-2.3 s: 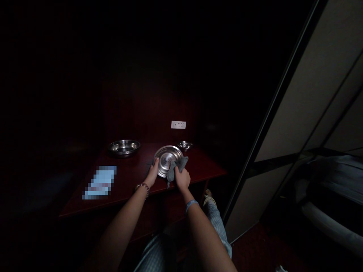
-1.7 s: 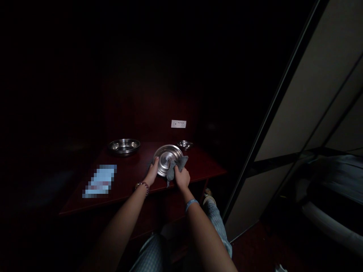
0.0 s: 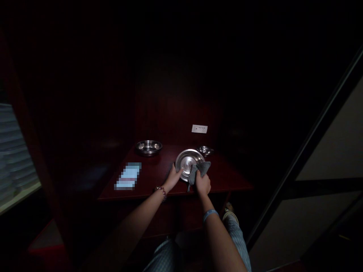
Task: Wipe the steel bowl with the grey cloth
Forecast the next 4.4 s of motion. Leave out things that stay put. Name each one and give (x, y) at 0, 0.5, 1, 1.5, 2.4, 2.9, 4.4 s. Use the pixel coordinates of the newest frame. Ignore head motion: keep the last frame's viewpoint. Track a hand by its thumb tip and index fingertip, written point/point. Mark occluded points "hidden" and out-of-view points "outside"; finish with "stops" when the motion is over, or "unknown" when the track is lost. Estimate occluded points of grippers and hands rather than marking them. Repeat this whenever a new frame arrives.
left hand: (182, 168)/(181, 163) (167, 181)/(167, 172) (147, 173)/(140, 163) (149, 174)/(143, 162) (151, 174)/(145, 162) (151, 174)/(144, 158) (174, 159)/(177, 158)

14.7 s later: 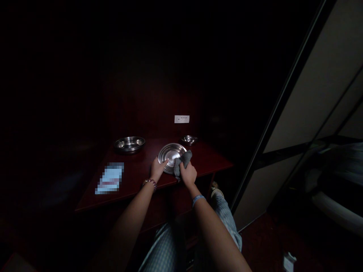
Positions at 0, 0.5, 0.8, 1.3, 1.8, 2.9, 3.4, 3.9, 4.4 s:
left hand: (168, 159)/(165, 157) (164, 155)/(165, 157) (159, 153)/(164, 158) stops

